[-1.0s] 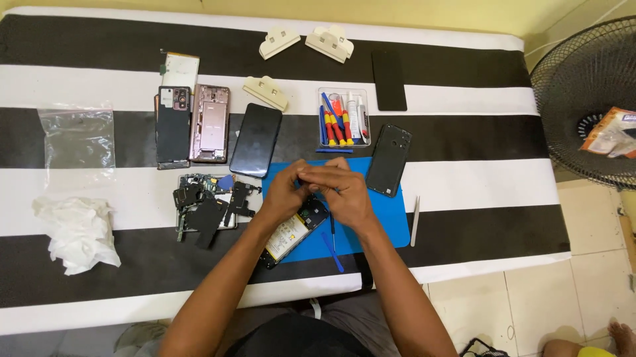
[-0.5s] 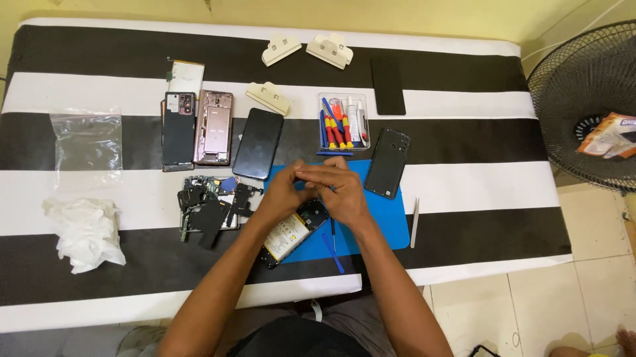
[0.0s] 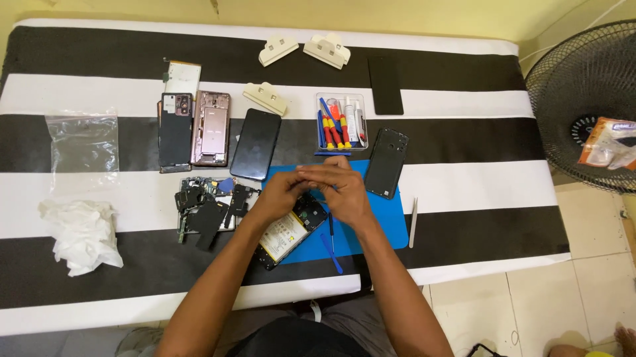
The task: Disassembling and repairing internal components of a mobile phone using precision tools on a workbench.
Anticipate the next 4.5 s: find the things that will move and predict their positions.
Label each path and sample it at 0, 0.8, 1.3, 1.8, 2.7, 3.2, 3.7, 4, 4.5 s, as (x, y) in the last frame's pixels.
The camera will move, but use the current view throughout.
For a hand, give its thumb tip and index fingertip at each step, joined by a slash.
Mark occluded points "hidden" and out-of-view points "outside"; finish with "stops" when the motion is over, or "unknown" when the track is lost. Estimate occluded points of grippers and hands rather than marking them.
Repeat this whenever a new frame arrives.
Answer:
left hand: (310, 185)/(315, 186) (317, 188)/(316, 180) (318, 184)/(318, 174) (307, 189)/(310, 190) (321, 192)/(318, 173) (311, 187)/(317, 186) (319, 193)/(316, 179) (313, 187)/(314, 181) (308, 175)/(309, 171)
right hand: (310, 175)/(298, 170) (313, 172)/(302, 166) (312, 172)/(302, 165) (307, 174)/(295, 170) (314, 174)/(304, 170) (310, 177)/(301, 172) (312, 173)/(303, 173) (308, 170)/(298, 166) (336, 195)/(331, 183)

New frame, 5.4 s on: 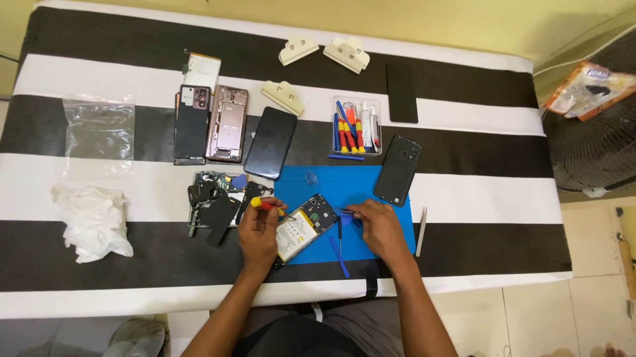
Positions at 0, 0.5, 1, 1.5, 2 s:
black plastic motherboard cover: (319, 212) (319, 212) (319, 212) (339, 201) (415, 177)
small metal tweezers: (348, 211) (342, 215) (335, 216) (351, 210) (420, 189)
right hand: (357, 213)/(348, 210) (355, 216)/(343, 213) (341, 211)/(338, 213) (358, 207)/(356, 210) (427, 195)/(426, 196)

